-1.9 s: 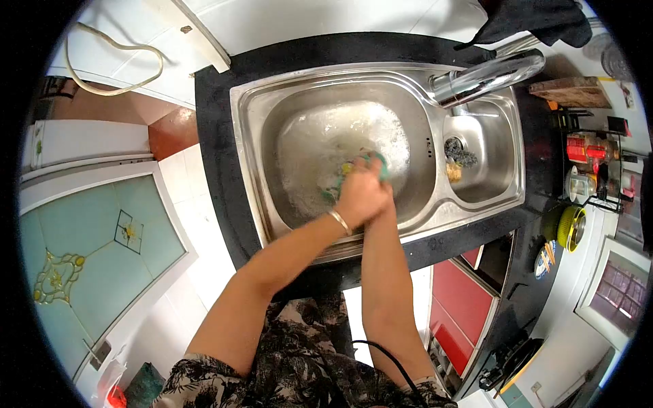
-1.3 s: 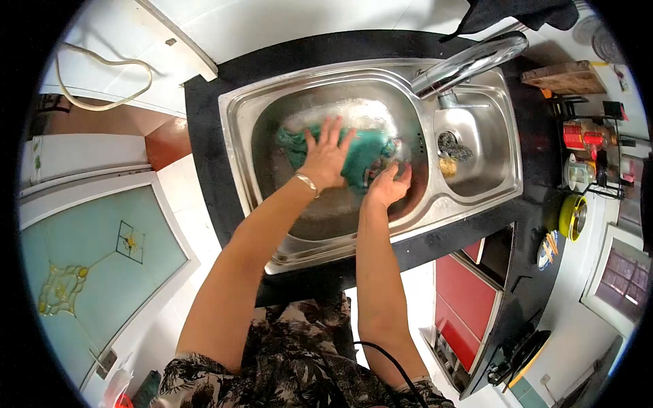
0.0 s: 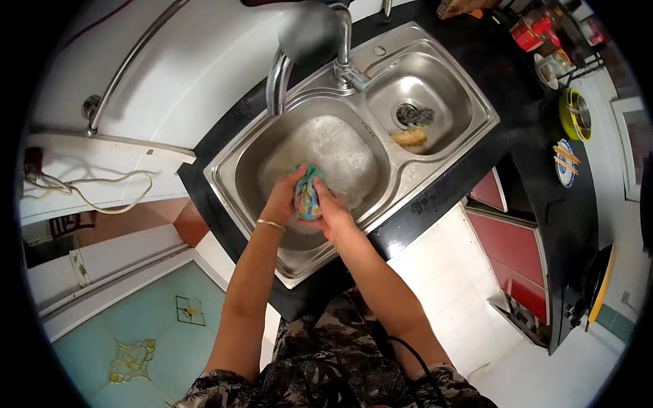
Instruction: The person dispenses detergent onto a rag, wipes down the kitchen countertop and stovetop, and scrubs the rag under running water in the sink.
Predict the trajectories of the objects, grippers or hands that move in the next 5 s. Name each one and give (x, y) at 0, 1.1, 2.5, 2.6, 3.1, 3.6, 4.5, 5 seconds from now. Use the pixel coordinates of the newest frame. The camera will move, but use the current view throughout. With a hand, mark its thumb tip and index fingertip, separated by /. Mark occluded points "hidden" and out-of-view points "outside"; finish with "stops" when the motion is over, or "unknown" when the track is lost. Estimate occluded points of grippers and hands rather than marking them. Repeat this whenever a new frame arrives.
teal and multicolored plaid rag: (308, 192) (319, 159) (321, 185) (323, 183) (304, 164) (312, 145) (297, 165) (296, 183)
left hand: (300, 164)/(313, 166) (303, 133)/(302, 131) (317, 165)/(313, 167) (323, 164)/(313, 163) (302, 159)/(301, 150) (317, 150)/(314, 142) (282, 142)/(286, 138) (279, 160)/(306, 148)
right hand: (313, 177)/(310, 187) (389, 74)/(390, 79) (324, 190)/(327, 192) (334, 190)/(338, 190) (302, 173)/(300, 169) (329, 118)/(327, 119) (301, 147)/(291, 158) (297, 173)/(284, 174)

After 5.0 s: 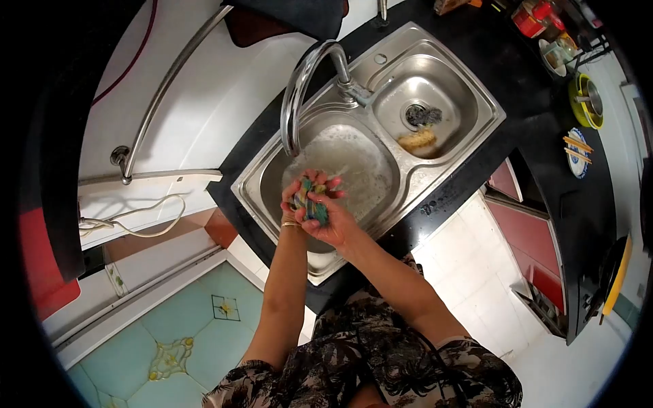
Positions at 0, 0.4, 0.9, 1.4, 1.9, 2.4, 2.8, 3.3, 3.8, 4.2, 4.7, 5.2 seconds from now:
teal and multicolored plaid rag: (312, 200) (320, 196) (317, 209) (311, 230) (306, 239) (332, 288) (430, 344) (472, 380) (505, 348) (574, 296) (591, 252) (612, 201)
left hand: (296, 183)/(318, 170) (321, 166)/(327, 155) (322, 180)/(321, 191) (311, 195)/(310, 198) (312, 209)/(305, 207) (320, 282)/(331, 271) (422, 348)/(426, 342) (477, 378)/(476, 372) (515, 338)/(513, 335) (580, 292)/(578, 286) (586, 255)/(593, 247) (608, 199)/(612, 193)
right hand: (313, 191)/(302, 191) (310, 197)/(310, 201) (304, 217)/(313, 210) (303, 243)/(316, 229) (300, 256)/(306, 249) (319, 280)/(326, 288) (437, 344)/(434, 338) (481, 386)/(477, 380) (512, 351)/(507, 348) (571, 305)/(569, 303) (583, 251)/(591, 246) (610, 200)/(613, 198)

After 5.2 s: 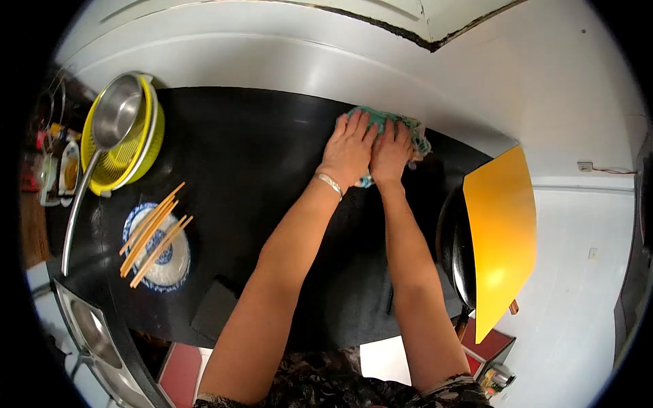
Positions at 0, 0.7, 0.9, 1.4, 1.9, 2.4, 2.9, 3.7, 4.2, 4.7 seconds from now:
teal and multicolored plaid rag: (386, 136) (389, 213) (379, 271) (417, 185) (458, 163) (442, 167) (435, 166) (426, 290) (403, 276) (375, 321)
left hand: (368, 146)/(373, 123) (373, 238)/(380, 217) (358, 296)/(365, 283) (419, 204)/(428, 187) (464, 179)/(464, 176) (432, 180)/(445, 175) (427, 184)/(438, 172) (420, 309)/(430, 293) (386, 286)/(395, 266) (368, 338)/(366, 326)
right hand: (380, 136)/(390, 121) (380, 221)/(398, 206) (368, 281)/(380, 269) (390, 245)/(413, 228) (384, 243)/(407, 224) (419, 207)/(438, 195) (419, 177)/(438, 169) (425, 312)/(430, 304) (385, 278)/(393, 263) (369, 344)/(367, 333)

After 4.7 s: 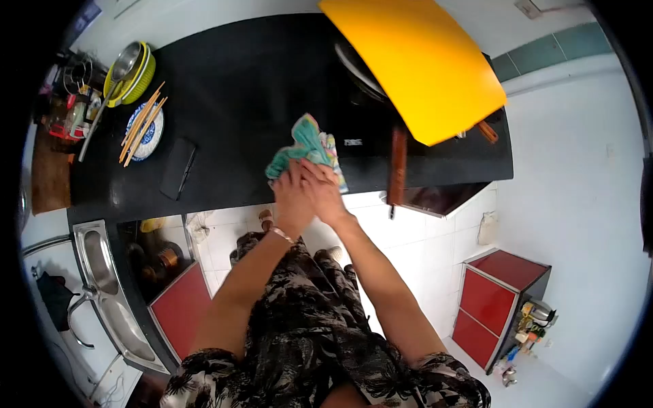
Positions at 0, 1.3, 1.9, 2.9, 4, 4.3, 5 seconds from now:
teal and multicolored plaid rag: (307, 155) (426, 130) (499, 153) (372, 165) (526, 166) (508, 140) (503, 83)
left hand: (310, 185)/(302, 165) (412, 153)/(414, 134) (496, 171)/(498, 152) (372, 195)/(368, 171) (525, 170)/(529, 164) (501, 158)/(506, 143) (507, 102)/(507, 86)
right hand: (305, 183)/(301, 169) (421, 158)/(423, 139) (503, 167)/(503, 159) (360, 190)/(361, 170) (523, 170)/(527, 164) (511, 152)/(512, 141) (503, 89)/(500, 79)

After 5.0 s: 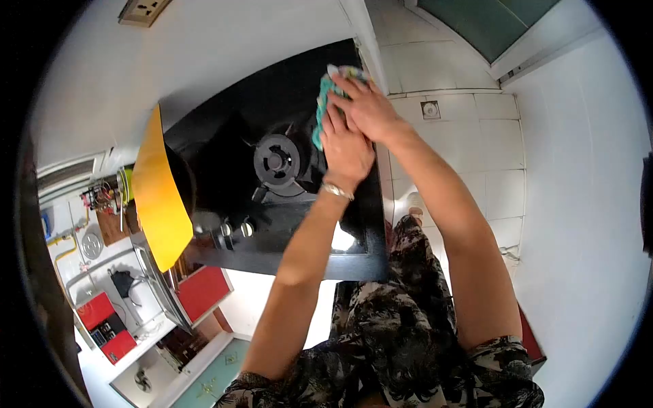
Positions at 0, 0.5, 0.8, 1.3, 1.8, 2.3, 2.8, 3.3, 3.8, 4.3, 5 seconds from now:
teal and multicolored plaid rag: (338, 100) (345, 134) (358, 228) (379, 281) (369, 142) (312, 55) (244, 88) (204, 108) hidden hidden (201, 132)
left hand: (367, 135)/(347, 104) (368, 178)/(356, 147) (375, 267)/(370, 244) (380, 307)/(393, 296) (379, 165)/(381, 146) (304, 84)/(311, 68) (244, 106)/(243, 98) (211, 120)/(205, 115) (199, 133)/(184, 133) (207, 124)/(194, 128) (219, 146)/(209, 137)
right hand: (347, 112)/(333, 94) (356, 155)/(347, 127) (374, 248)/(367, 228) (398, 284)/(395, 275) (373, 147)/(372, 142) (327, 69)/(325, 54) (252, 103)/(243, 88) (214, 118)/(202, 108) (179, 136)/(172, 133) (185, 150)/(179, 150) (217, 135)/(208, 136)

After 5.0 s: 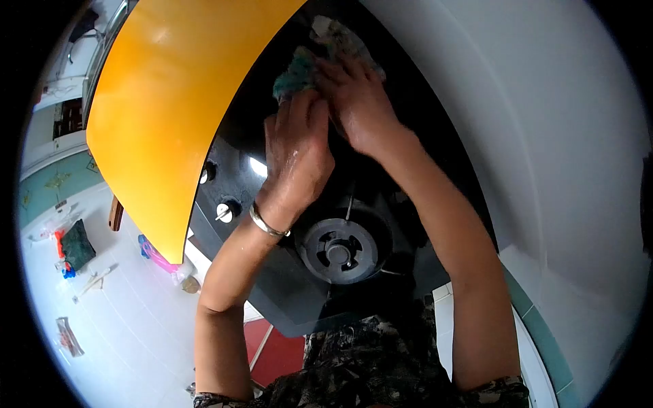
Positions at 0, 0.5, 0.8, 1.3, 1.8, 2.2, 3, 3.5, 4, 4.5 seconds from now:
teal and multicolored plaid rag: (321, 63) (317, 22) hidden hidden hidden (310, 65) (303, 98) (254, 181) (210, 170) (178, 162)
left hand: (312, 134)/(321, 104) (307, 81)/(312, 39) (301, 120)/(309, 79) (305, 91)/(306, 50) (301, 69)/(305, 26) (256, 115)/(260, 89) (289, 130)/(293, 112) (226, 205)/(231, 191) (210, 148)/(216, 134) (183, 197)/(181, 187)
right hand: (327, 97)/(318, 75) (326, 33)/(330, 20) (282, 9)/outside outside (332, 36)/(324, 13) (283, 114)/(277, 87) (310, 121)/(309, 99) (235, 221)/(239, 195) (206, 158)/(198, 141) (174, 190)/(175, 181)

